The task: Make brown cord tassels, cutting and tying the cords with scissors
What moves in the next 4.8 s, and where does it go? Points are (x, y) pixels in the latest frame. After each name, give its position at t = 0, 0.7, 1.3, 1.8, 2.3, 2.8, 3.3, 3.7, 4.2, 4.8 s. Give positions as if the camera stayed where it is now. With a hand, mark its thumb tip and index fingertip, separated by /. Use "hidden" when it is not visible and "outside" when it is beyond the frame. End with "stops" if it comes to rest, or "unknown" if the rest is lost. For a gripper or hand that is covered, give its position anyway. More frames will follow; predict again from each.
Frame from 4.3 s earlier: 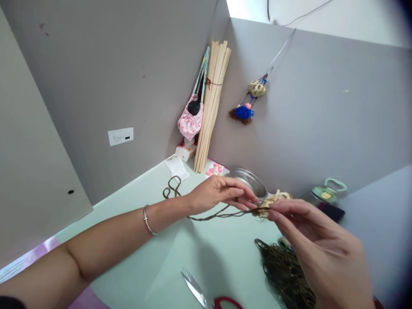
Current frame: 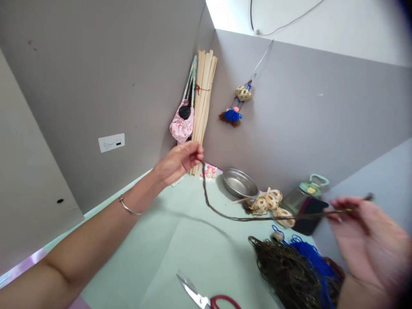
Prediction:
brown cord length: (237, 219) (214, 232) (291, 211) (316, 201) (263, 173) (226, 224) (219, 229) (222, 226) (254, 196) (253, 184)
left hand: (200, 147)/(196, 152) (241, 199)/(234, 195) (226, 217)/(225, 214) (221, 181)/(218, 180) (193, 144)/(197, 146) (226, 174)/(228, 176) (240, 196)/(236, 195) (242, 203)/(237, 197) (234, 198)/(231, 197) (223, 174)/(221, 176)
right hand: (334, 198)/(325, 201) (237, 202)/(238, 193) (368, 204)/(383, 208) unknown

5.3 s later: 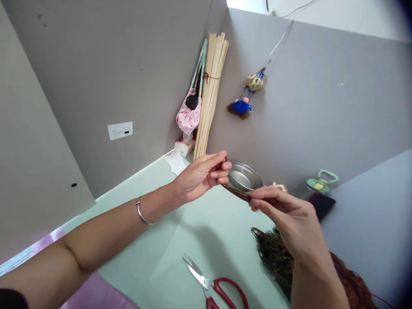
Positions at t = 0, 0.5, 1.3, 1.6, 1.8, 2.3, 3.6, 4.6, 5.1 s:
brown cord length: (236, 192) (240, 197) (247, 190) (233, 181) (221, 187) (255, 183) (246, 193) (240, 194) (236, 189)
left hand: (227, 152)/(226, 164) (247, 185)/(257, 185) (251, 200)/(260, 182) (222, 158)/(229, 154) (222, 157)/(225, 157) (227, 168)/(229, 166) (250, 190)/(247, 186) (244, 200)/(245, 187) (241, 177)/(239, 174)
right hand: (254, 199)/(253, 201) (250, 195)/(254, 182) (255, 189)/(259, 177) (248, 199)/(249, 200) (229, 215)/(228, 221) (284, 195)/(287, 194) (250, 196)/(253, 180) (250, 191)/(255, 188) (249, 187)/(252, 183)

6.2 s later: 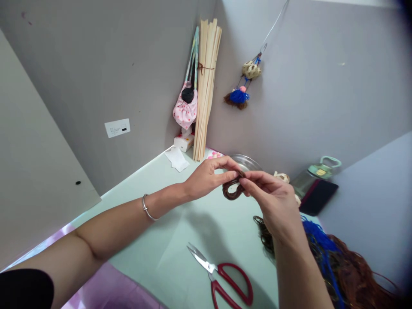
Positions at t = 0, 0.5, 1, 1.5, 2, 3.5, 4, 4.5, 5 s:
brown cord length: (233, 191) (241, 166) (262, 167) (243, 161) (250, 187) (241, 171) (224, 183) (207, 190) (212, 206)
left hand: (241, 173)/(242, 174) (217, 149)/(215, 145) (225, 158)/(229, 158) (222, 132)/(226, 139) (245, 199)/(249, 203) (243, 173)/(248, 170) (225, 177)/(228, 180) (208, 184)/(211, 191) (213, 201)/(213, 209)
right hand: (241, 179)/(240, 176) (268, 187)/(271, 187) (300, 181)/(313, 178) (271, 182)/(280, 180) (267, 180)/(274, 178) (238, 181)/(241, 177) (228, 228)/(222, 215) (229, 289)/(213, 271) (223, 285)/(220, 285)

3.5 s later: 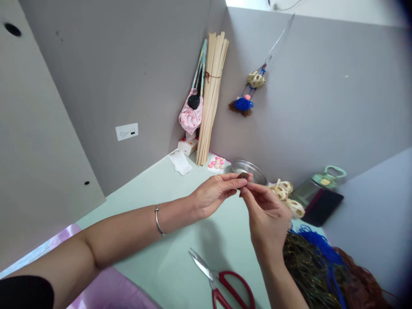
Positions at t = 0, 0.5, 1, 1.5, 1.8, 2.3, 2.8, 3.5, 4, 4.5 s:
brown cord length: (245, 179) (228, 190) (210, 195) (215, 212) stops
red-handled scissors: (218, 279) (218, 279) (215, 280) (217, 288) (215, 285) (216, 289) stops
single brown cord strand: hidden hidden hidden hidden hidden hidden hidden (303, 232) (291, 261) (277, 293)
left hand: (248, 181)/(252, 178) (229, 184)/(232, 187) (211, 190)/(214, 197) (216, 207)/(216, 215) stops
right hand: (242, 189)/(244, 185) (231, 236)/(225, 222) (230, 300)/(214, 280) (224, 295)/(221, 295) (224, 284)/(217, 282) outside (292, 256)/(290, 257) (316, 234)/(315, 237) unknown

